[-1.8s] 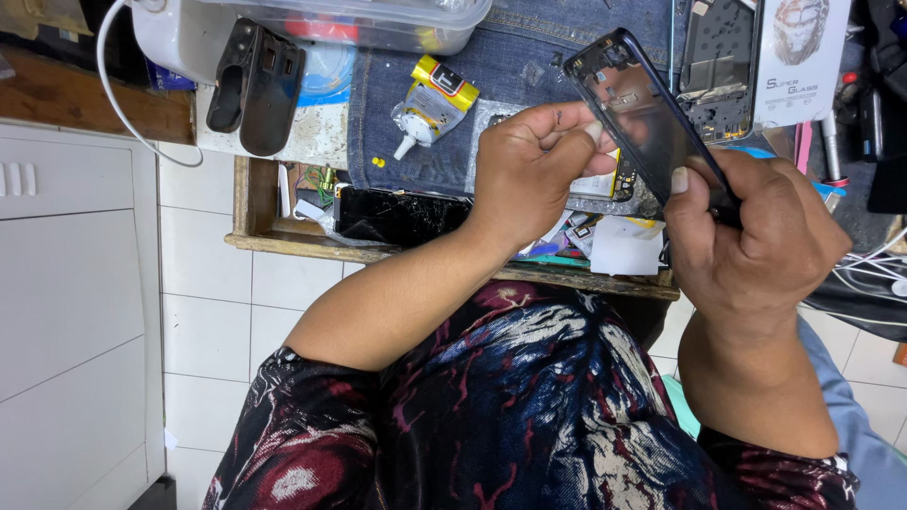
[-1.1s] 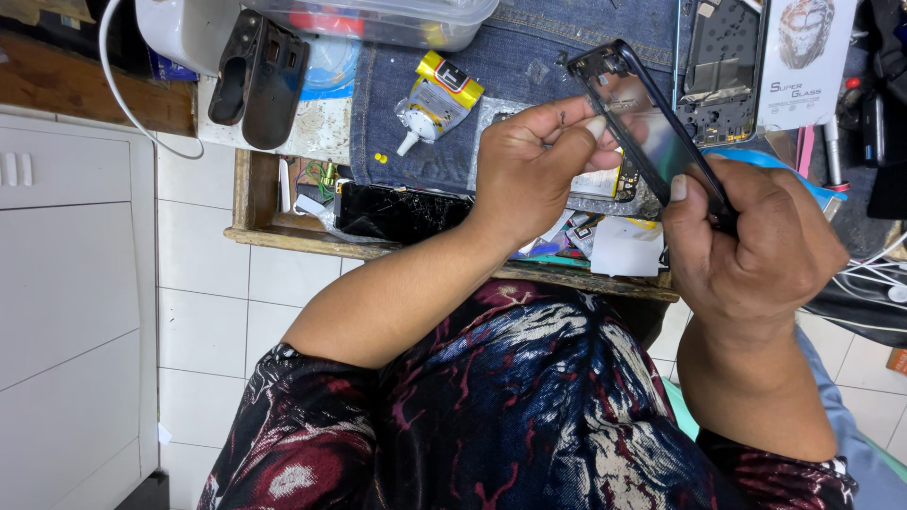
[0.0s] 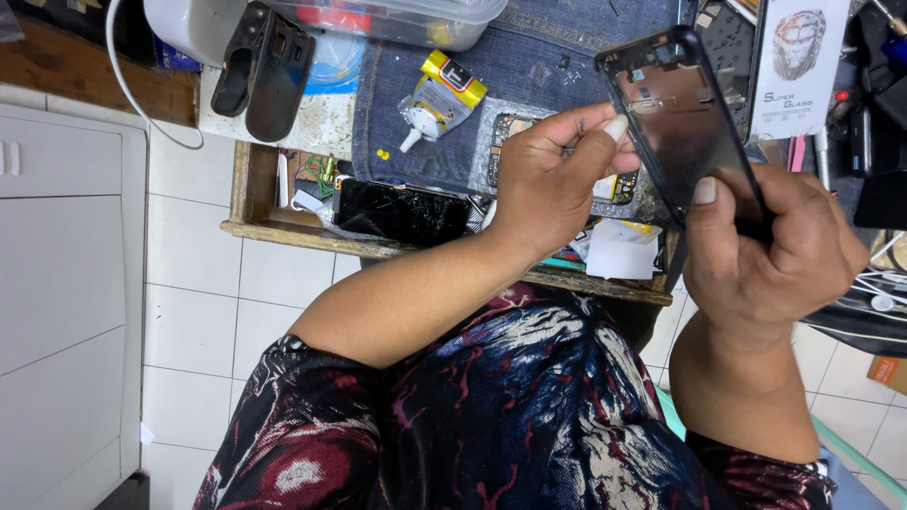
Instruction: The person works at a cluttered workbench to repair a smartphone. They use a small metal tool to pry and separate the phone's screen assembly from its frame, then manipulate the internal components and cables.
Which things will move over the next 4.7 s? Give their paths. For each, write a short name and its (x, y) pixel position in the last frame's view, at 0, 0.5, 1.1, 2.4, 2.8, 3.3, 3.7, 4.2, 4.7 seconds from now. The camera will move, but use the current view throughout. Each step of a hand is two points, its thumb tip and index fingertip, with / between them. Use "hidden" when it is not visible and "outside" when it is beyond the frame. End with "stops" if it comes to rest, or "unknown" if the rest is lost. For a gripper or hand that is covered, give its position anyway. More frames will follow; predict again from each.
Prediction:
black phone screen assembly: (683, 130) (708, 111) (777, 87) (763, 112) (754, 112) (752, 105) (752, 107) (763, 75) (736, 88)
left hand: (610, 129)/(625, 115) (628, 146)/(634, 122) (697, 133)/(698, 103) (740, 129)/(746, 81) (745, 128)/(747, 85) (740, 126)/(743, 86) (744, 128)/(743, 91) (681, 110)/(686, 81) (660, 97)/(667, 77)
right hand: (713, 185)/(742, 179) (742, 163)/(778, 141) (771, 124)/(885, 53) (758, 80)/outside (755, 86)/(792, 4) (748, 86)/outside (752, 91)/outside (750, 108)/outside (735, 117)/(774, 18)

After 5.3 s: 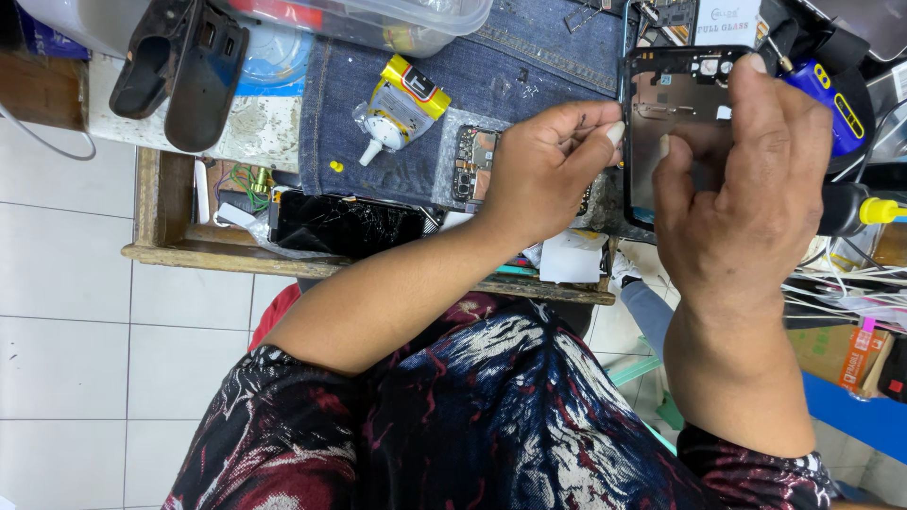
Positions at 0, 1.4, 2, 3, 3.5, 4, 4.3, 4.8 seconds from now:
black phone screen assembly: (685, 135) (648, 99) (694, 78) hidden hidden hidden hidden hidden
blue tape dispenser: (620, 226) (620, 226) (620, 226) (620, 226) (620, 226) (609, 271) (632, 284) (654, 300)
left hand: (615, 138)/(618, 116) (570, 74)/(615, 74) (364, 135)/(444, 100) (308, 188)/(434, 146) (315, 189)/(443, 150) (354, 203)/(454, 177) (334, 200)/(436, 176) (290, 214)/(396, 188)
right hand: (694, 169)/(742, 91) (671, 112)/(690, 64) (750, 86)/(768, 39) (545, 138)/(533, 88) (811, 270)/(815, 239) (576, 272)/(608, 258) (595, 288)/(629, 260) (609, 298)/(653, 275)

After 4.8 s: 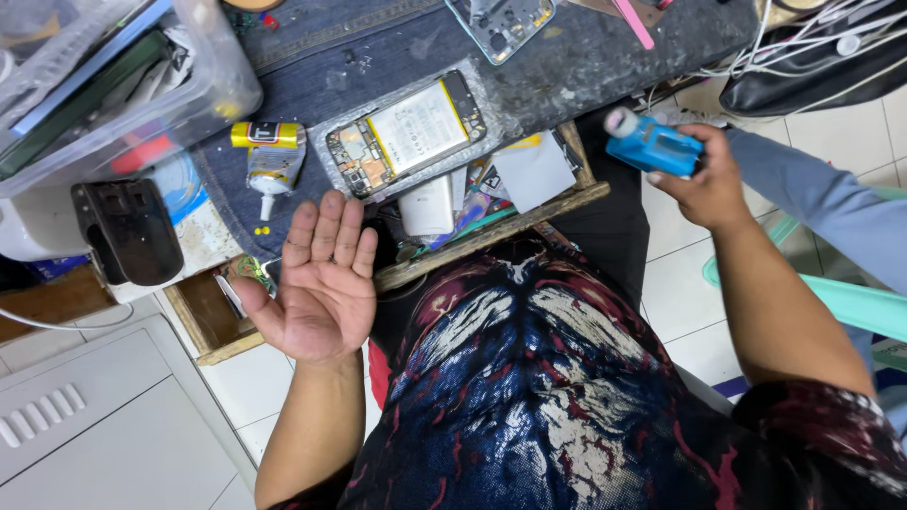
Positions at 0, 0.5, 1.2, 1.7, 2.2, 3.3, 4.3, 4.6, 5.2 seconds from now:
blue tape dispenser: (653, 146) (610, 65) hidden hidden hidden outside stops
left hand: (234, 280)/(308, 208) (223, 278)/(290, 197) (226, 324)/(297, 245) (233, 404)/(311, 326) (353, 334)/(401, 343) unknown
right hand: (638, 171)/(675, 115) (621, 111)/(643, 32) unknown

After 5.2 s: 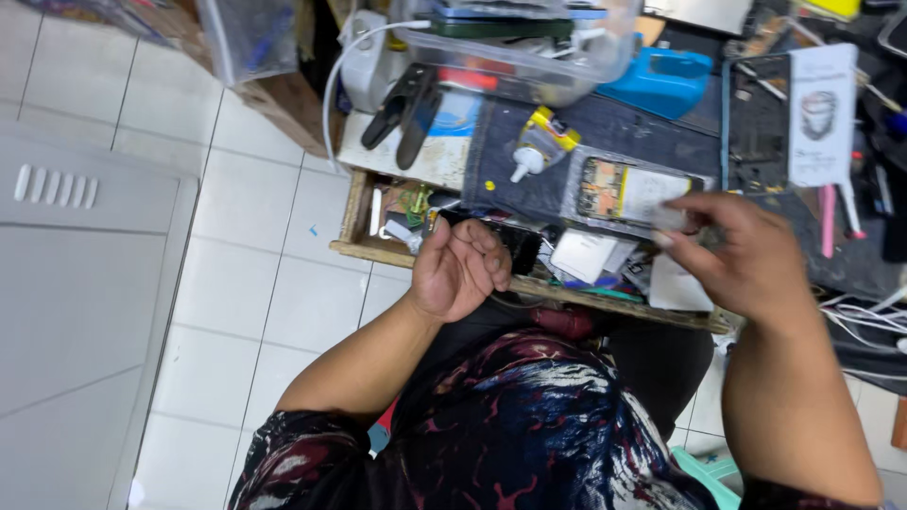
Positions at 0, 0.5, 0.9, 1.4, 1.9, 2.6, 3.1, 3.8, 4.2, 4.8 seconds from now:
left hand: (437, 218)/(483, 244) (393, 204)/(453, 204) (364, 210)/(468, 164) (409, 217)/(518, 175) (456, 220)/(541, 177) (483, 223)/(512, 183) (518, 230)/(533, 212) (705, 275)/(718, 258) (763, 293)/(774, 277) (752, 303)/(762, 289)
right hand: (660, 247)/(673, 207) (461, 144)/(455, 124) (516, 175)/(513, 158) (523, 251)/(509, 232) (531, 258)/(539, 238) (661, 157)/(662, 156) (673, 149)/(676, 155) (748, 270)/(755, 267) (757, 285)/(774, 282) (749, 297)/(769, 290)

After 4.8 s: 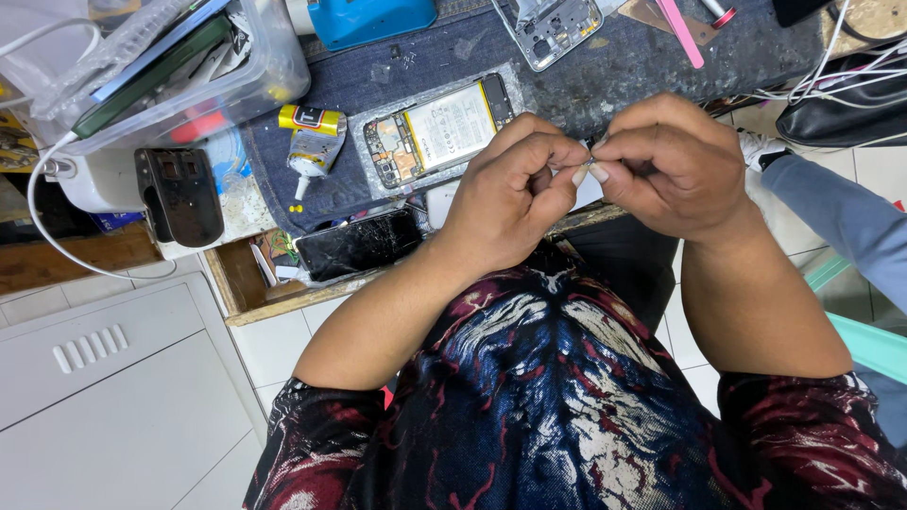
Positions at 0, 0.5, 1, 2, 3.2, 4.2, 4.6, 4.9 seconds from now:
small metal blade: hidden hidden hidden hidden (648, 10) (650, 26) (662, 28) (660, 33)
left hand: (582, 177)/(582, 157) (574, 178)/(574, 159) (503, 242)/(501, 239) (402, 283)/(383, 287) (586, 176)/(583, 131) (571, 170)/(583, 101) (584, 166)/(588, 93) (586, 175)/(583, 100)
right hand: (591, 165)/(604, 148) (588, 167)/(599, 150) (613, 153)/(616, 147) (635, 148)/(640, 147) (681, 28)/(690, 12) (690, 53)/(709, 39) (693, 56)/(714, 38) (697, 56)/(721, 49)

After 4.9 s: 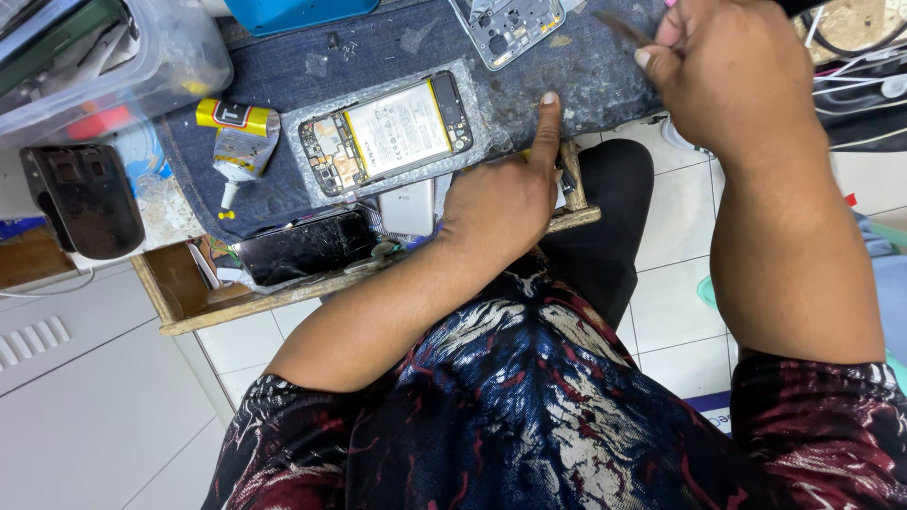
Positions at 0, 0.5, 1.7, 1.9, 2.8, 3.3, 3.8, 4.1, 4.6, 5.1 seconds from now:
small metal blade: (621, 28) (636, 35) (615, 66) (586, 83) (573, 96) (572, 96) (570, 94) (573, 98) (578, 103) (584, 112)
left hand: (541, 179)/(539, 97) (556, 174)/(543, 97) (554, 170)/(546, 94) (533, 174)/(547, 95) (536, 178)/(552, 99) stops
right hand: (657, 56)/(682, 50) (676, 69)/(685, 72) (643, 84)/(650, 86) (616, 117)/(608, 88) (603, 123)/(590, 90) (599, 128)/(589, 92) (592, 128)/(585, 90) (598, 131)/(587, 90) (599, 142)/(593, 97) (607, 153)/(601, 109)

